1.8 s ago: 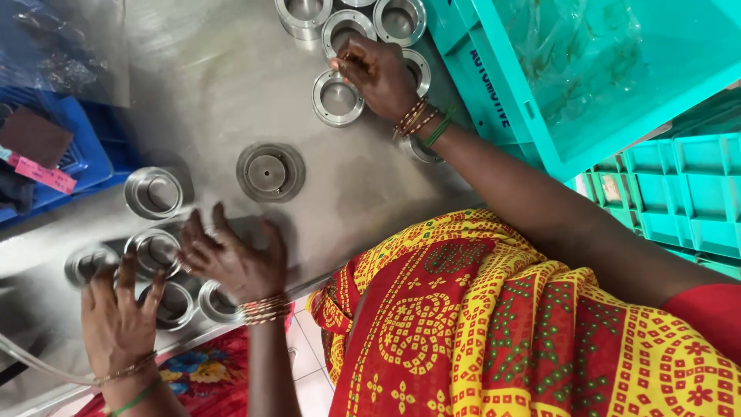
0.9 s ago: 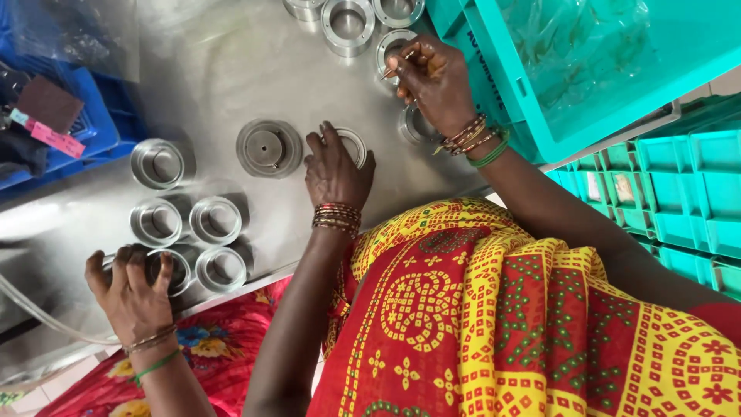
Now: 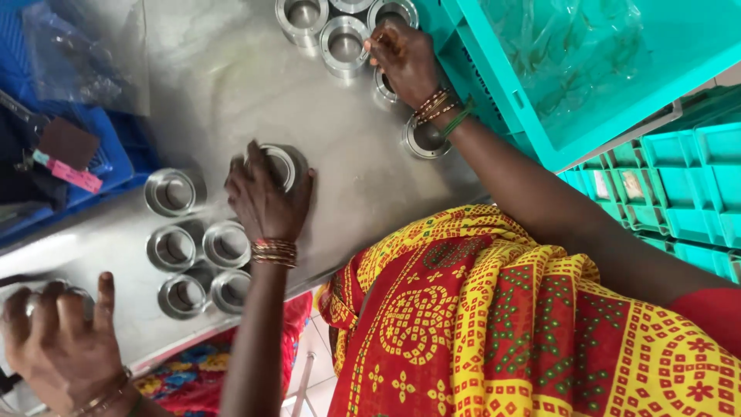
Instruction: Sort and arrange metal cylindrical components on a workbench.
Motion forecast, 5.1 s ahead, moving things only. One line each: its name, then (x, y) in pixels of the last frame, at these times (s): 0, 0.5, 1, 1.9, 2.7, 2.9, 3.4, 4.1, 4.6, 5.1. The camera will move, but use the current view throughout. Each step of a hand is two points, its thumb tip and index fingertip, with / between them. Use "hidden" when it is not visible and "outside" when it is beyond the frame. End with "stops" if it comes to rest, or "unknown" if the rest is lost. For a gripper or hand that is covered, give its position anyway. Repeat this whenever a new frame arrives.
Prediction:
steel cylindrical ring: (273, 169) (212, 141) (185, 156) stops
steel cylindrical ring: (345, 44) (345, 44) (345, 44) (372, 116) (395, 130) stops
steel cylindrical ring: (302, 13) (302, 13) (302, 13) (302, 13) outside outside outside (270, 72) (282, 77) (293, 81)
steel cylindrical ring: (351, 2) (351, 2) (351, 2) (351, 2) (351, 2) (351, 2) (351, 2) (351, 2) (351, 2) outside
left hand: (310, 176)/(250, 142) (250, 133)/(183, 122) (271, 114)/(234, 90) (348, 89)/(359, 116) (368, 64)/(343, 17) (359, 59)/(339, 21) (358, 48)/(336, 12) (254, 83)/(240, 65) (309, 37)/(293, 20) (382, 43)/(383, 12)
right hand: (366, 42)/(374, 48) (362, 50)/(372, 49) (342, 42)/(352, 43) (337, 25)/(350, 28) outside outside outside outside outside (401, 4)/(408, 7)

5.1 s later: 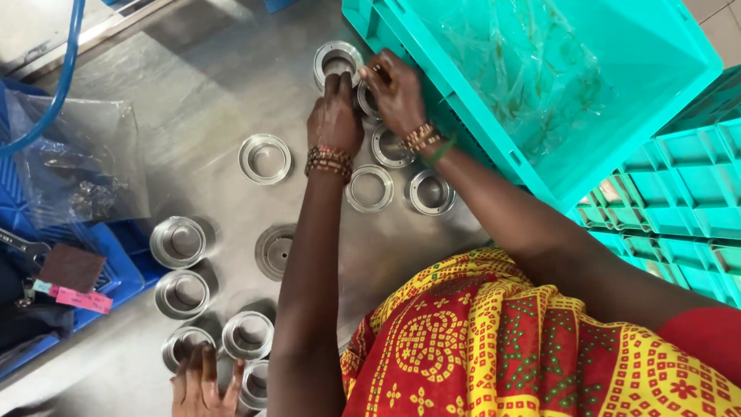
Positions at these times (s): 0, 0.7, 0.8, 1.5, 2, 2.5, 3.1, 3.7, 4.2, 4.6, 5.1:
steel cylindrical ring: (369, 188) (369, 188) (369, 188) (369, 188) (369, 188) (369, 188) (369, 188) (369, 188) (369, 188) (369, 188) (313, 214)
steel cylindrical ring: (375, 98) (375, 98) (389, 97) (367, 104) (344, 104) stops
steel cylindrical ring: (394, 146) (394, 146) (394, 146) (394, 146) (394, 146) (395, 146) (392, 148) (370, 144) stops
steel cylindrical ring: (432, 191) (432, 191) (432, 191) (432, 191) (432, 191) (432, 191) (432, 191) (416, 179) (358, 215) (269, 236) (253, 234)
steel cylindrical ring: (338, 66) (303, 106) (285, 102) stops
left hand: (349, 105)/(347, 78) (323, 110)/(306, 92) (350, 125)/(358, 95) (349, 92)/(343, 96) (365, 141)/(353, 126) (401, 176)/(398, 169) (375, 133)/(378, 150) (413, 208)/(418, 189) (326, 210)/(339, 215) (248, 253)/(235, 246) (288, 228)/(226, 205)
right hand: (360, 73)/(367, 74) (376, 105)/(383, 104) (380, 112)/(384, 110) (385, 136)/(391, 135) (402, 150)/(408, 151) (406, 164)/(410, 161) (418, 175)/(421, 173) (408, 160)/(414, 161) (388, 214)/(376, 174) (296, 241)/(248, 216) (337, 220)/(295, 183)

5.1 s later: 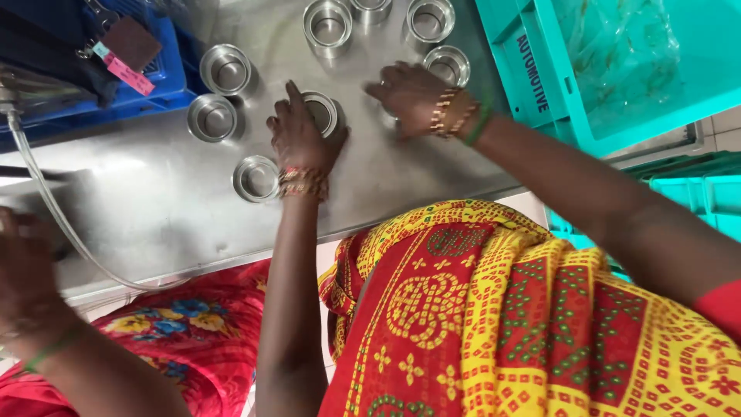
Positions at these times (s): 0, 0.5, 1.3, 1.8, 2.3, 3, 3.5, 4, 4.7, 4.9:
steel cylindrical ring: (412, 97) (325, 114) (315, 113) (254, 151) (103, 184) stops
steel cylindrical ring: (328, 23) (328, 23) (328, 23) (328, 23) (328, 23) (308, 132) (305, 131) (309, 89) (217, 171) (210, 179)
steel cylindrical ring: (446, 67) (446, 67) (440, 57) (318, 120) (306, 129) (274, 181) (148, 194) stops
steel cylindrical ring: (315, 115) (322, 170) (209, 208) stops
steel cylindrical ring: (370, 3) (370, 3) (370, 3) (370, 3) (370, 3) (370, 3) (370, 3) (353, 53) (330, 117) (330, 116)
left hand: (341, 128)/(287, 82) (345, 164)/(294, 144) (342, 119)/(290, 91) (280, 140)/(220, 133) (337, 136)/(280, 104) (311, 180)/(260, 155) (315, 143)/(245, 117) (344, 93)/(276, 70) (270, 153)/(220, 130) (353, 124)/(296, 89)
right hand: (393, 136)/(362, 82) (340, 137)/(298, 90) (413, 82)/(451, 14) (319, 148)/(294, 93) (300, 82)/(308, 42) (332, 163)/(288, 118) (297, 78)/(319, 15) unknown

